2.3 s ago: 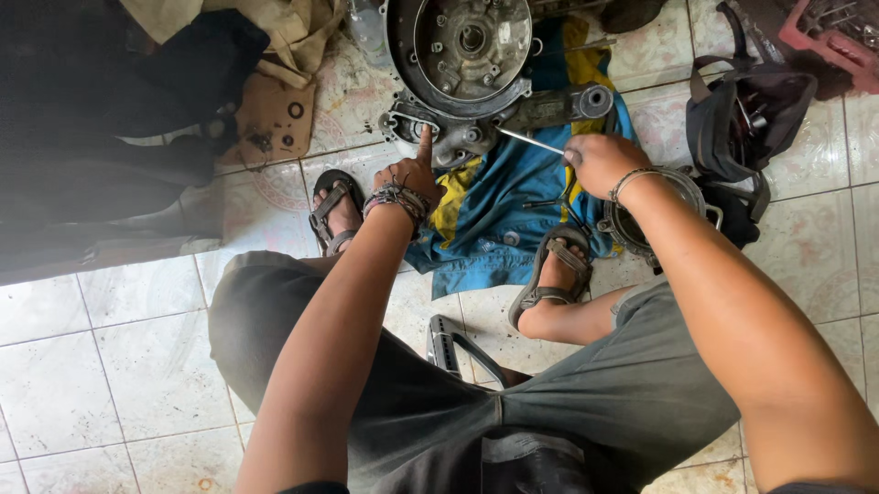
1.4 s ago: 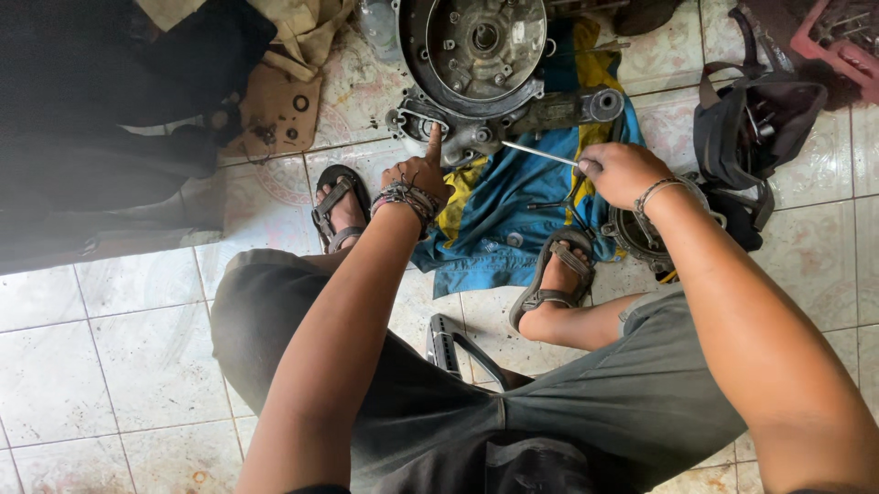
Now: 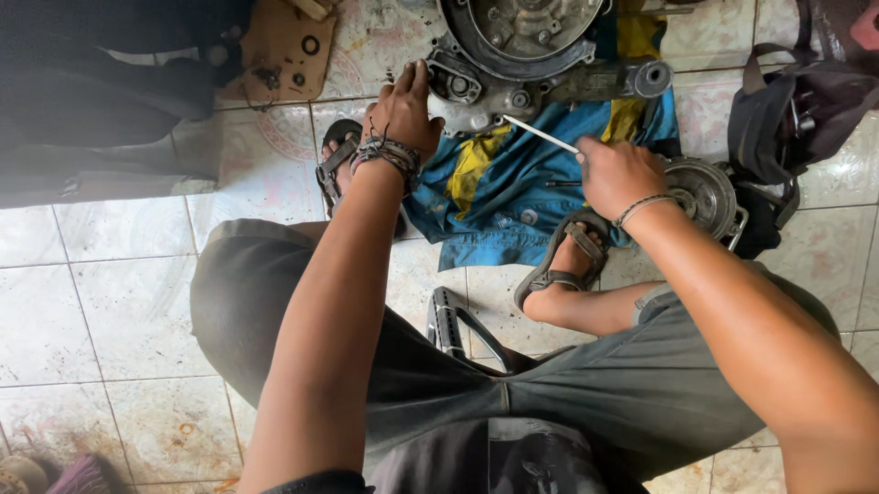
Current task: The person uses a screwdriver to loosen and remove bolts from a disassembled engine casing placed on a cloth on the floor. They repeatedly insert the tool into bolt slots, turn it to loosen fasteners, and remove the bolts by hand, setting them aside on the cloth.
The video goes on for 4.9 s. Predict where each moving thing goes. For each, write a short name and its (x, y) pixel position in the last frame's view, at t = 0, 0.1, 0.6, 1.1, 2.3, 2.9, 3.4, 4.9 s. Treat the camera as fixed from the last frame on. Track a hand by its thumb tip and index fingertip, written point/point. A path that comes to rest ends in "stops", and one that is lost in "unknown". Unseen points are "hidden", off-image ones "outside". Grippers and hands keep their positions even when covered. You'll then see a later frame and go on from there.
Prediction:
right hand: (585, 161)/(588, 161) (587, 163)/(590, 158) (587, 156)/(585, 149) (591, 149)/(586, 147) (580, 155)/(580, 161) (579, 157)/(574, 173) (578, 152)/(570, 173) (571, 141)/(567, 158)

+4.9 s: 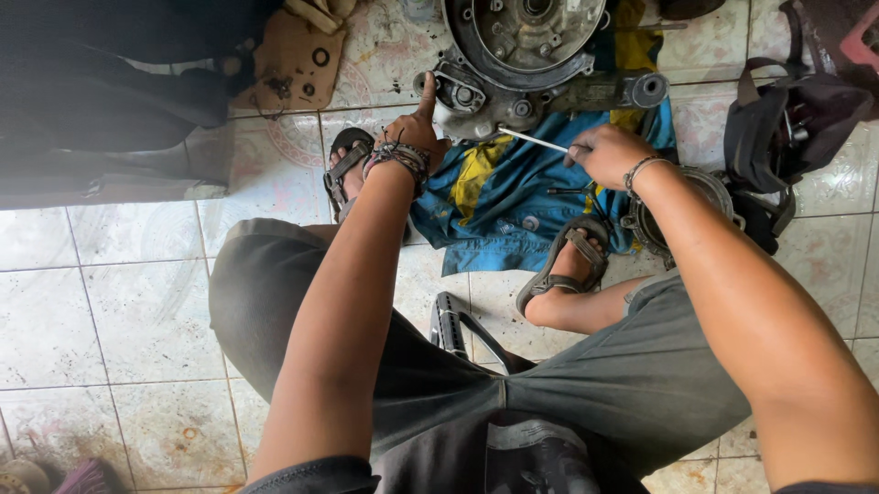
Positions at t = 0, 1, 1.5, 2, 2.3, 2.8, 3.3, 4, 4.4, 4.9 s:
long screwdriver with dark handle: (549, 145) (534, 164) (539, 158) (547, 158) (546, 155) (549, 151) (554, 160) (602, 143) (601, 153) (613, 147)
small metal bolt: hidden hidden hidden hidden hidden hidden hidden (508, 128) (523, 139) (472, 152)
left hand: (450, 141)/(430, 70) (450, 144)/(430, 71) (450, 142)/(429, 70) (452, 143)/(430, 71) (450, 142)/(431, 70) (449, 145)/(426, 74) (452, 146)/(428, 73) (500, 135)/(496, 106) (529, 145)/(523, 134) (483, 166)/(478, 157)
right hand: (571, 150)/(567, 166) (552, 181)/(547, 198) (560, 167)/(555, 190) (566, 166)/(563, 186) (564, 158)/(561, 181) (570, 156)/(568, 159) (577, 159)/(574, 165) (638, 149)/(653, 176) (634, 157)/(631, 180) (651, 151)/(648, 173)

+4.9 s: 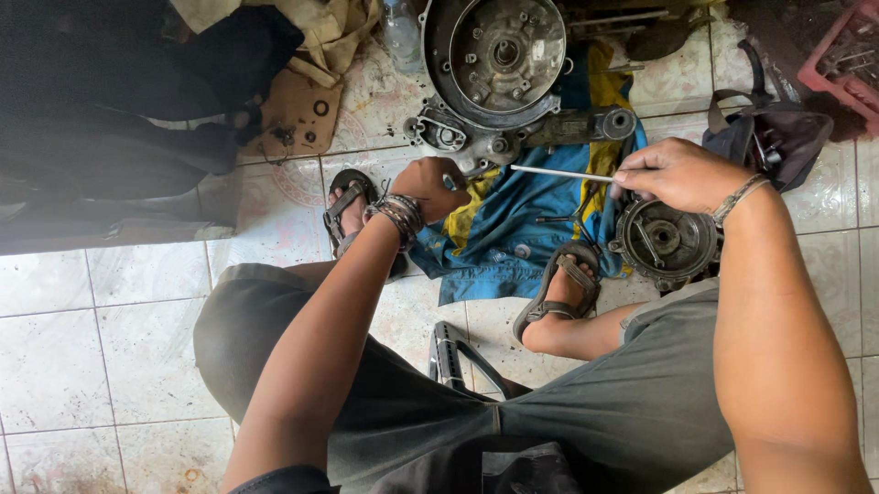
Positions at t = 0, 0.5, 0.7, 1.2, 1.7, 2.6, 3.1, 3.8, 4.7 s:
long screwdriver with dark handle: (582, 176) (590, 174) (577, 181) (597, 169) (621, 154) (572, 168) (558, 172) (546, 165) (537, 164)
left hand: (466, 198)/(462, 190) (490, 243)/(470, 228) (471, 260)/(477, 229) (485, 258)/(479, 250) (529, 138)/(522, 117) (543, 92)/(524, 87) stops
right hand: (617, 178)/(617, 198) (624, 177)/(627, 196) (609, 176)/(605, 193) (630, 162)/(631, 191) (640, 166)/(639, 173) (584, 184)/(568, 160) (563, 195)/(559, 167) (545, 190)/(546, 166) (531, 193)/(538, 167)

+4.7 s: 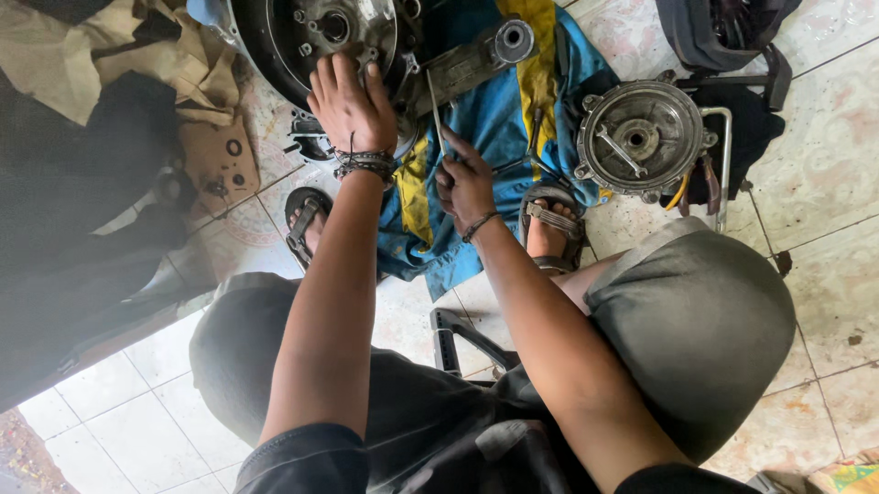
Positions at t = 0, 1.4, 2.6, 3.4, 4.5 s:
long screwdriver with dark handle: (438, 125) (439, 121) (462, 135) (457, 121) (437, 125)
right hand: (445, 159)/(443, 127) (440, 158)/(439, 121) (480, 161)/(467, 137) (476, 145)/(460, 119) (443, 154)/(439, 128)

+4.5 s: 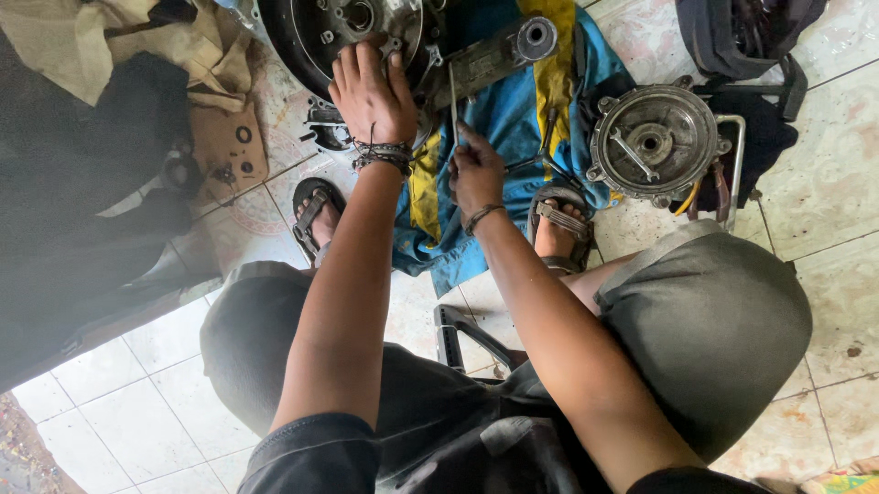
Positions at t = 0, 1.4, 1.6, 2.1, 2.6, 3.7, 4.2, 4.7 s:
long screwdriver with dark handle: (455, 119) (471, 102) (465, 104) (480, 99) (474, 103) (460, 113) (472, 106) (469, 215)
right hand: (459, 148)/(456, 122) (472, 133)/(469, 111) (471, 139)/(465, 114) (484, 132)/(482, 106) (478, 133)/(477, 111) (473, 145)/(466, 120) (480, 140)/(476, 115) (483, 224)/(485, 230)

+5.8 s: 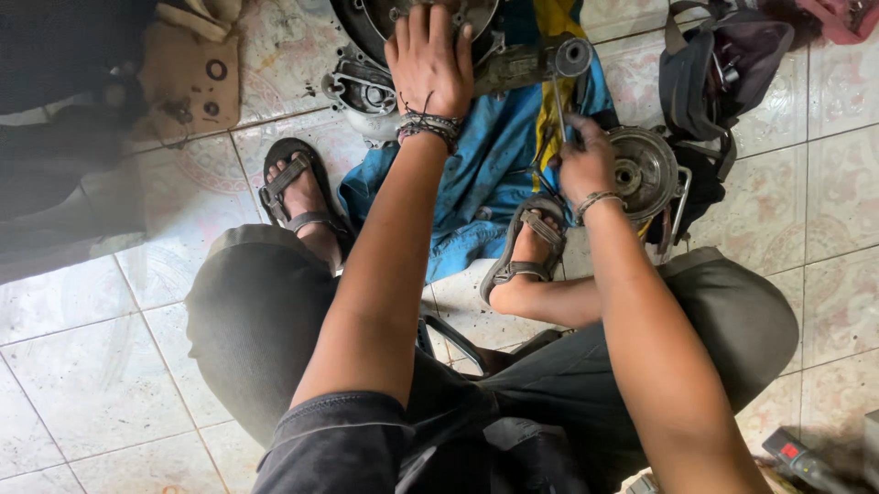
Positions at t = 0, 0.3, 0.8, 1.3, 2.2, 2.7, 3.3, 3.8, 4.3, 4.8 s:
long screwdriver with dark handle: (560, 113) (550, 107) (540, 100) (537, 98) (539, 96) (550, 92) (539, 91) (540, 93) (553, 97) (545, 100)
left hand: (469, 31)/(453, 16) (467, 27)/(453, 11) (464, 30)/(449, 14) (466, 29)/(449, 12) (462, 29)/(448, 12) (462, 30)/(446, 18) (463, 30)/(446, 16) (461, 30)/outside (465, 31)/(449, 12) (463, 32)/(453, 12)
right hand: (570, 145)/(561, 116) (553, 140)/(551, 106) (540, 134)/(543, 100) (532, 128)/(538, 94) (537, 116)/(542, 86) (551, 121)/(549, 91) (541, 110)/(541, 81) (546, 125)/(543, 90) (558, 129)/(551, 93) (546, 133)/(547, 94)

